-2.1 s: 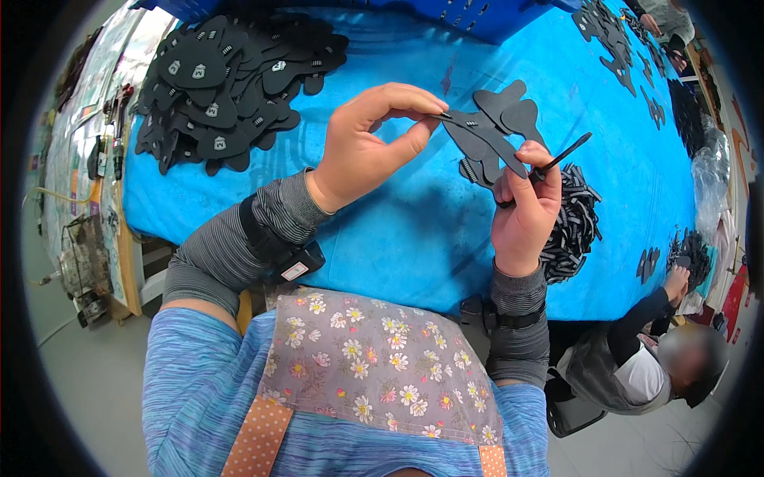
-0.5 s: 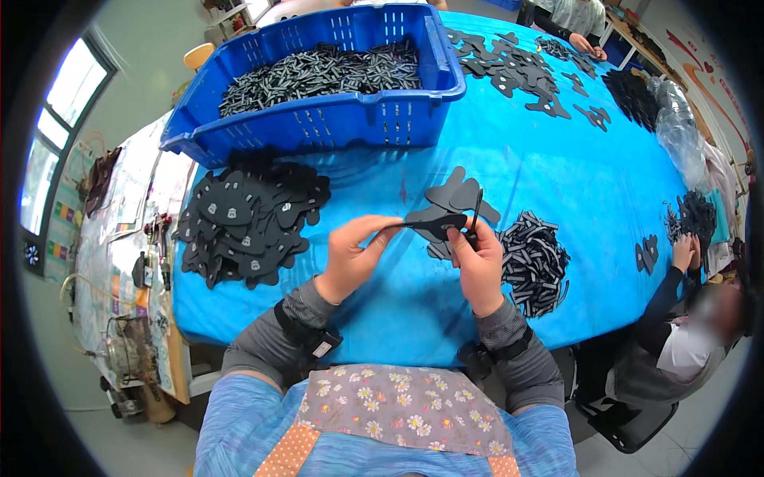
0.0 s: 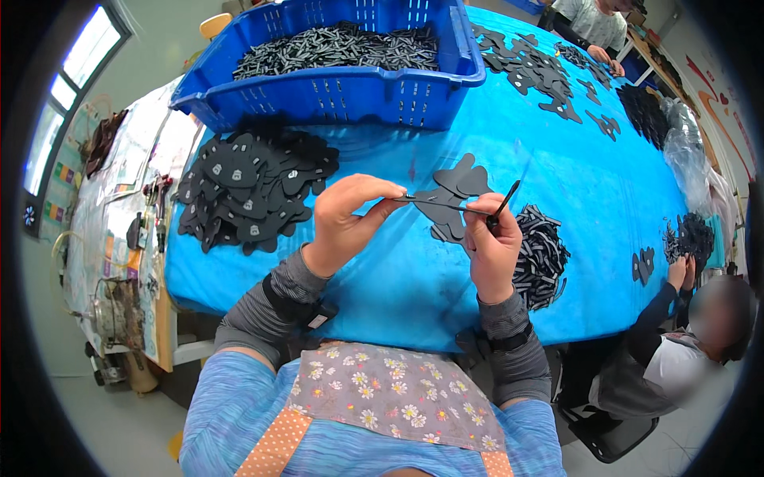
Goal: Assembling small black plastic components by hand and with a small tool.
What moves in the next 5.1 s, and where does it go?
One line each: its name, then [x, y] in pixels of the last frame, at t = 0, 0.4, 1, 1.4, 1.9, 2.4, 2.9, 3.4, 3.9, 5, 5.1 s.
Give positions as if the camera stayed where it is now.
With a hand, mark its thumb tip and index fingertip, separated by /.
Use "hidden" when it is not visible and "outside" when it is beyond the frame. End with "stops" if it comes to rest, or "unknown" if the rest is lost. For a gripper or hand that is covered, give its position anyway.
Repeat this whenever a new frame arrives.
small black screwdriver: [499, 211] [517, 216] [475, 201] [474, 204] [487, 216] [482, 209] [474, 208] [473, 208] [478, 209] [491, 203] [493, 204]
black paddle-shaped piece with logo: [439, 204] [454, 206] [443, 200] hidden hidden hidden hidden hidden hidden hidden hidden
left hand: [396, 200]/[398, 190] [403, 207]/[407, 197] [406, 203]/[402, 204] [244, 175]/[256, 187] [442, 189]/[434, 186] [436, 241]/[434, 226] [436, 232]/[430, 218] [436, 230]/[430, 220] [450, 203]/[449, 205] [433, 207]/[435, 185] [437, 202]/[439, 183]
right hand: [466, 215]/[468, 207] [480, 217]/[484, 207] [462, 200]/[461, 200] [461, 202]/[457, 203] [492, 192]/[488, 206] [467, 203]/[466, 220] [455, 205]/[460, 219] [452, 211]/[462, 221] [458, 211]/[455, 207] [472, 199]/[471, 203] [476, 200]/[474, 203]

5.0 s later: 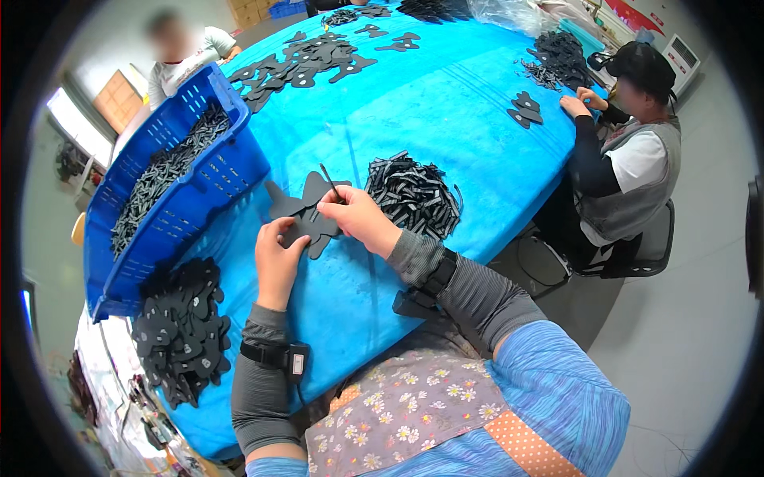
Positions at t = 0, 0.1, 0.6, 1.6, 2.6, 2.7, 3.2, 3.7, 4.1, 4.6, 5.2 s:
small black screwdriver: [337, 193] [339, 192] [347, 206] [351, 195] [346, 211] [356, 188] [348, 195] [364, 182] [349, 200] [346, 195] [340, 199]
black paddle-shaped piece with logo: [306, 224] [304, 221] [318, 210] [309, 188] [308, 203] [291, 206] [306, 211] [325, 239] [319, 240] stops
short black-and-white striped strip: hidden hidden hidden hidden hidden [329, 192] [334, 187] [339, 182] [333, 216] [316, 222] [313, 228]
left hand: [304, 236]/[290, 219] [300, 230]/[290, 216] [311, 218]/[305, 207] [305, 217]/[299, 209] [313, 225]/[316, 218] [306, 223]/[307, 217] [325, 234]/[316, 229] [308, 227]/[319, 224] [303, 224]/[324, 233] [282, 216]/[318, 206] [296, 224]/[310, 208]
right hand: [319, 204]/[322, 208] [322, 202]/[325, 206] [335, 193]/[334, 197] [336, 187]/[332, 185] [327, 197]/[327, 200] [333, 188]/[331, 188] [323, 201]/[321, 198] [346, 174]/[343, 171] [336, 196]/[327, 195] [323, 207]/[322, 200] [321, 213]/[321, 204]

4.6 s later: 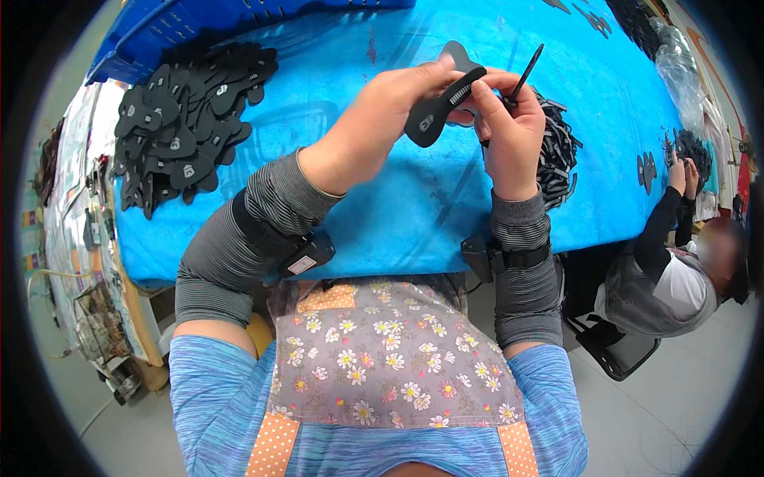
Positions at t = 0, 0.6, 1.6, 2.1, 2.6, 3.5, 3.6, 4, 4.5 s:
small black screwdriver: [512, 98] [508, 97] [509, 94] [449, 109] [448, 114] [472, 94] [483, 85] [495, 91] [479, 104]
black paddle-shaped piece with logo: [439, 107] [443, 110] [436, 95] [422, 74] [415, 63] [376, 45] [414, 56] [438, 95] [446, 138]
short black-and-white striped strip: [460, 94] [452, 97] [444, 66] [429, 54] [408, 45] [375, 33] [421, 47] [453, 71] [462, 111]
left hand: [439, 57]/[475, 81] [445, 78]/[463, 75] [441, 74]/[453, 59] [422, 59]/[435, 38] [427, 70]/[437, 52] [364, 14]/[382, 14] [401, 26]/[421, 26] [414, 26]/[441, 35] [448, 70]/[455, 103]
right hand: [479, 86]/[479, 79] [476, 91]/[478, 82] [498, 80]/[486, 77] [450, 93]/[426, 115] [447, 95]/[428, 119] [449, 89]/[444, 100] [450, 81]/[445, 76] [455, 88]/[453, 80] [457, 111]/[443, 112]

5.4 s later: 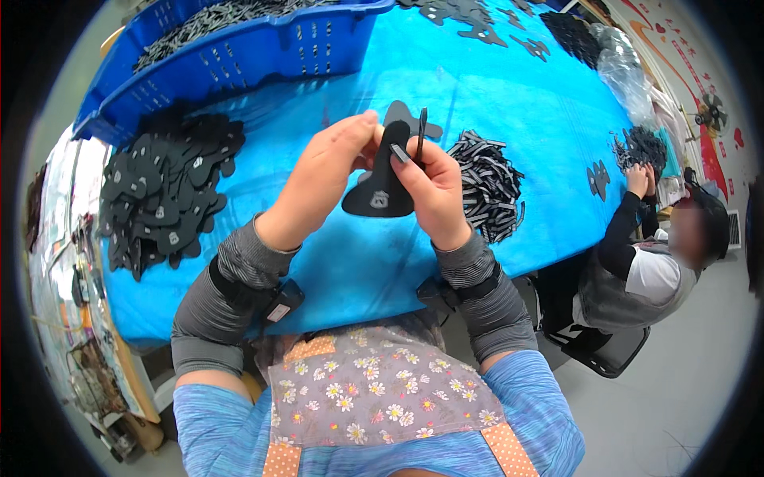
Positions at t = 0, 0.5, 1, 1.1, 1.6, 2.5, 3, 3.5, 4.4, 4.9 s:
small black screwdriver: [419, 155] [405, 153] [404, 151] [397, 154] [395, 158] [437, 144] [439, 148] [446, 148] [392, 163] [393, 166]
black paddle-shaped piece with logo: [384, 176] [362, 137] [348, 112] [345, 112] [349, 112] [394, 149] [384, 144] [388, 159] [363, 116] [364, 119]
short black-and-white striped strip: [400, 154] [368, 116] [355, 99] [360, 105] [361, 107] [387, 130] [400, 142] [410, 145] [385, 97] [388, 102]
left hand: [379, 128]/[392, 144] [360, 119]/[375, 110] [352, 108]/[362, 88] [362, 114]/[367, 95] [358, 115]/[368, 106] [391, 164]/[379, 138] [389, 150]/[378, 143] [395, 150]/[401, 136] [368, 121]/[372, 100] [368, 128]/[377, 100]
right hand: [396, 157]/[390, 161] [380, 153]/[381, 163] [406, 141]/[388, 146] [400, 146]/[383, 153] [397, 150]/[379, 161] [417, 136]/[412, 137] [420, 137]/[420, 136] [431, 135]/[428, 133] [395, 148]/[378, 170] [397, 149]/[381, 172]

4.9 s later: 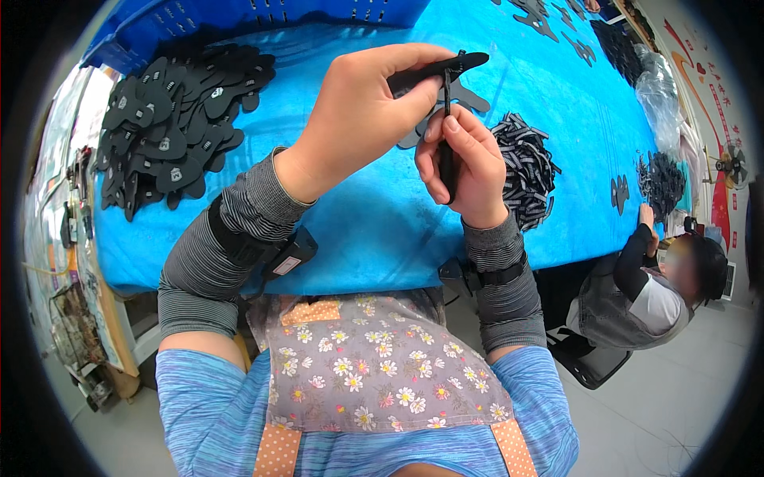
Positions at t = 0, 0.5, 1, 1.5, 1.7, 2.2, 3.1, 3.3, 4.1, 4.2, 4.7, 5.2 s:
small black screwdriver: [448, 131] [445, 132] [451, 139] [490, 126] [500, 125] [492, 125] [500, 132] [489, 129] [483, 131] [488, 129] [492, 132] [501, 141]
black paddle-shaped piece with logo: [427, 74] [426, 76] [433, 92] [433, 124] [451, 130] [445, 128] [449, 133] [446, 133] [428, 150] [428, 145] [441, 128] [440, 128]
short black-and-white striped strip: [458, 63] [456, 67] [457, 86] [457, 103] [476, 109] [468, 107] [472, 109] [468, 110] [450, 123] [455, 119] [464, 115] [472, 127]
left hand: [430, 85]/[445, 58] [425, 82]/[443, 61] [428, 91]/[447, 73] [442, 109]/[445, 90] [444, 90]/[452, 99] [448, 121]/[457, 106] [448, 124]/[458, 115] [450, 127]/[460, 119] [434, 127]/[438, 129] [434, 116]/[443, 118] [450, 121]/[455, 115] [457, 136]/[456, 123]
right hand: [456, 114]/[433, 134] [453, 114]/[429, 132] [459, 111]/[444, 128] [483, 106]/[476, 103] [492, 104]/[484, 101] [485, 103]/[479, 107] [492, 106]/[489, 115] [486, 104]/[476, 111] [471, 111]/[461, 119] [475, 111]/[466, 118] [488, 108]/[478, 114] [477, 127]/[475, 118]

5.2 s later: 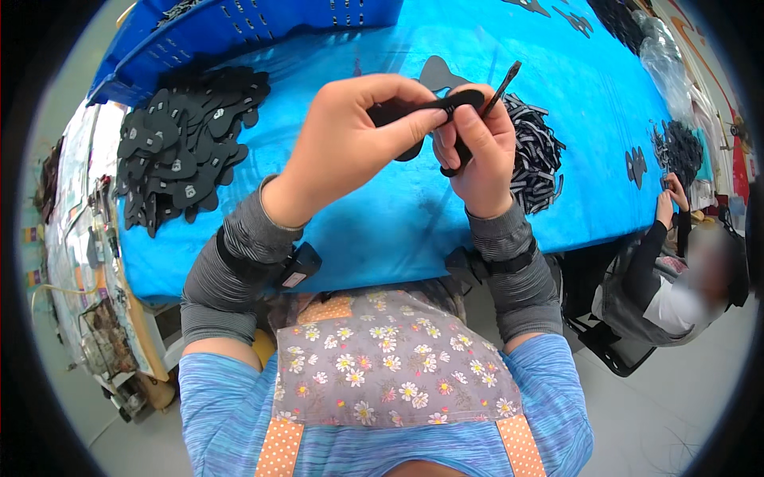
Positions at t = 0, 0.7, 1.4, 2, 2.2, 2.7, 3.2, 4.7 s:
small black screwdriver: [481, 119] [474, 194] [457, 203] [460, 186] [458, 183] [455, 178] [451, 178] [438, 167]
black paddle-shaped piece with logo: [418, 116] [411, 213] [377, 237] [372, 212] [372, 210] [366, 212] [366, 216] [371, 199]
short black-and-white striped strip: [449, 110] [427, 213] [416, 229] [409, 196] [410, 194] [405, 191] [404, 196] [395, 185]
left hand: [433, 120]/[432, 109] [381, 217]/[392, 205] [383, 248]/[390, 202] [386, 220]/[389, 194] [385, 219]/[388, 193] [384, 221]/[385, 196] [387, 222]/[386, 204] [378, 196]/[388, 180]
right hand: [454, 109]/[452, 101] [452, 190]/[439, 193] [424, 220]/[427, 216] [411, 205]/[418, 190] [410, 203]/[419, 191] [409, 199]/[419, 188] [404, 202]/[412, 190] [404, 178]/[409, 178]

